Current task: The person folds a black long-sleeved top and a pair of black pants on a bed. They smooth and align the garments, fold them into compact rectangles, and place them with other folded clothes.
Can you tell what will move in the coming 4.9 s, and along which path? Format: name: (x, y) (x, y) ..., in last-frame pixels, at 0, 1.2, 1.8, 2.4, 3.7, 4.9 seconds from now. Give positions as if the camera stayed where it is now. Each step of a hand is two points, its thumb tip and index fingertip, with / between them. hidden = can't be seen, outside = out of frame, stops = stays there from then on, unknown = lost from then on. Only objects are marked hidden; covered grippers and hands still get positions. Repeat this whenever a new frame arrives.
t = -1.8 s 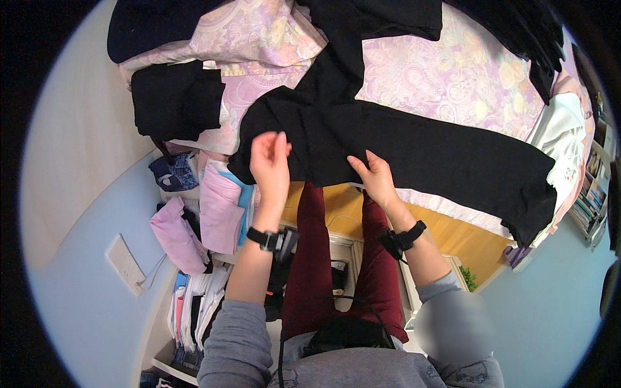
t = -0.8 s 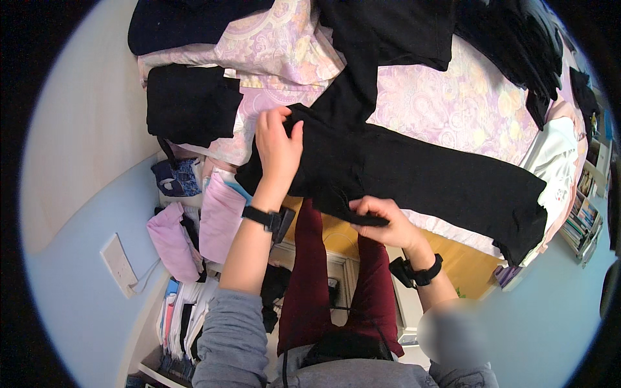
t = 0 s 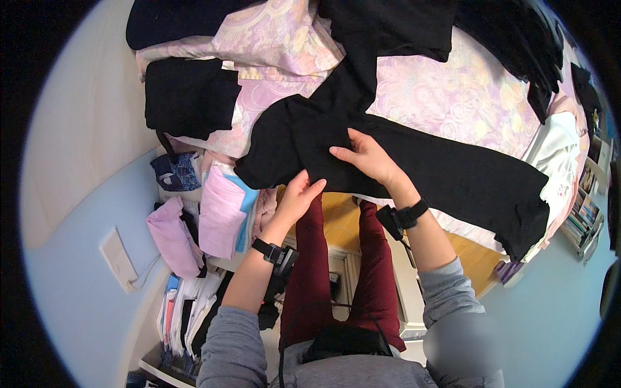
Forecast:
black long-sleeved top: (388, 160) (398, 165) (392, 154) (400, 166) stops
left hand: (325, 183)/(326, 171) (309, 101)/(296, 92) (304, 100)/(300, 96) (297, 116)/(310, 121) (305, 140)/(296, 136) (323, 178)/(321, 168)
right hand: (332, 152)/(333, 141) (357, 81)/(364, 78) (394, 8)/outside (379, 257)/(377, 256) (376, 163)/(388, 156) (360, 242)/(352, 241)

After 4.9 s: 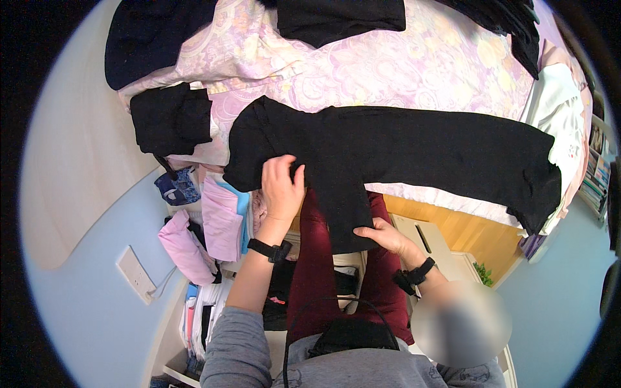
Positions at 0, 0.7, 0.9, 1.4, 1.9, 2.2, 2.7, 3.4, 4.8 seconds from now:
black long-sleeved top: (383, 147) (381, 146) (381, 146) (377, 144) (379, 146) (378, 143) (382, 146) (396, 147) (449, 150)
left hand: (306, 172)/(303, 162) (320, 171)/(314, 173) (317, 179)/(310, 179) (316, 168)/(297, 162) (306, 163)/(288, 161) (257, 157)/(225, 160) (255, 175)/(240, 172) (304, 147)/(288, 126) (363, 121)/(345, 115)
right hand: (355, 231)/(349, 232) (349, 150)/(361, 139) (342, 146)/(353, 139) (346, 141)/(356, 130) (337, 165)/(341, 147) (307, 147)/(317, 114) (282, 176)/(279, 149) (320, 166)/(323, 148) (389, 146)/(369, 136)

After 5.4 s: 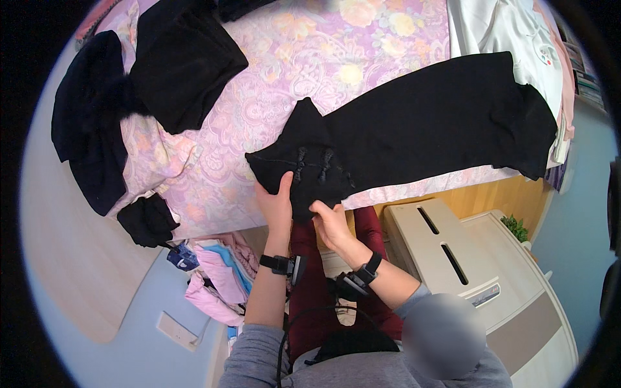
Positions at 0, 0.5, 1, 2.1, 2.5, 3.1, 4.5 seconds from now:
black long-sleeved top: (383, 139) (383, 137) (384, 134) (427, 116) (428, 117) (370, 118) (373, 126)
left hand: (288, 172)/(263, 167) (290, 173)/(264, 170) (263, 140)/(260, 142) (354, 108)/(344, 102) (369, 143)/(351, 129) (285, 160)/(271, 155) (305, 207)/(299, 204)
right hand: (312, 202)/(314, 201) (335, 169)/(351, 168) (314, 171)/(337, 142) (383, 146)/(369, 136) (388, 167)/(363, 157) (394, 155)/(402, 132) (337, 140)/(354, 109)

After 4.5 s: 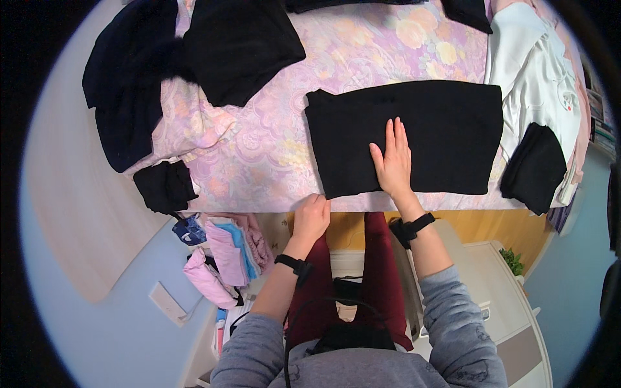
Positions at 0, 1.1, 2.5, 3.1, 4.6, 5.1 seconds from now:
black long-sleeved top: (403, 139) (406, 137) (437, 129) (443, 131) (374, 111) (366, 109)
left hand: (327, 202)/(322, 198) (323, 181)/(314, 165) (392, 84)/(386, 86) (416, 161)/(387, 140) (332, 125)/(350, 97) (350, 171)/(354, 156)
right hand: (371, 145)/(391, 120) (346, 140)/(366, 109) (430, 181)/(410, 170) (444, 160)/(450, 154) (358, 173)/(350, 149) (360, 157)/(356, 134)

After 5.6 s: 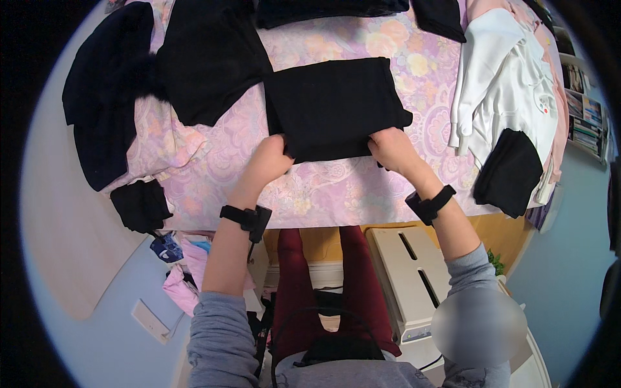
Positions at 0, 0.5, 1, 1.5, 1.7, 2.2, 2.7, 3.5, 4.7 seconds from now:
black long-sleeved top: (335, 109) (334, 114) (335, 110) (329, 108) (329, 109) (331, 112) (332, 112) (326, 96) (330, 143)
left hand: (293, 152)/(291, 145) (283, 158)/(281, 148) (325, 165)/(311, 146) (316, 159)/(303, 144) (293, 152)/(286, 138) (269, 149)/(267, 144) (286, 154)/(282, 134) (265, 78)/(244, 80) (281, 215)/(295, 204)
right hand: (371, 144)/(366, 139) (356, 152)/(361, 153) (357, 169)/(355, 148) (365, 141)/(357, 135) (384, 146)/(379, 135) (389, 150)/(388, 138) (395, 134)/(396, 140) (389, 137)/(391, 141) (403, 206)/(392, 194)

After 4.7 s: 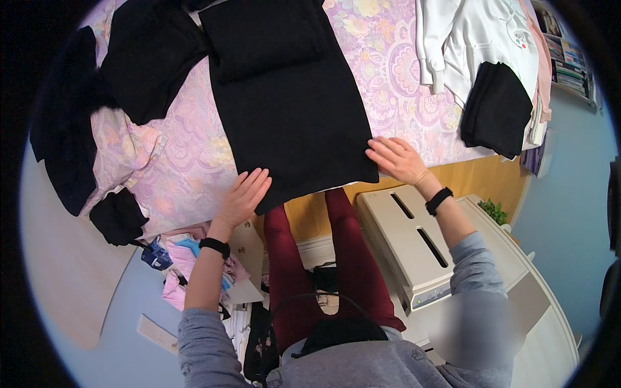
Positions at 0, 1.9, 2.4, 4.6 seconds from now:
black long-sleeved top: (289, 107) (287, 88) (283, 88) (313, 88)
left hand: (253, 193)/(265, 179) (258, 134)/(239, 118) (247, 47)/(224, 46) (281, 169)/(291, 155)
right hand: (383, 159)/(368, 148) (351, 89)/(356, 79) (294, 42)/(317, 29) (360, 153)/(346, 137)

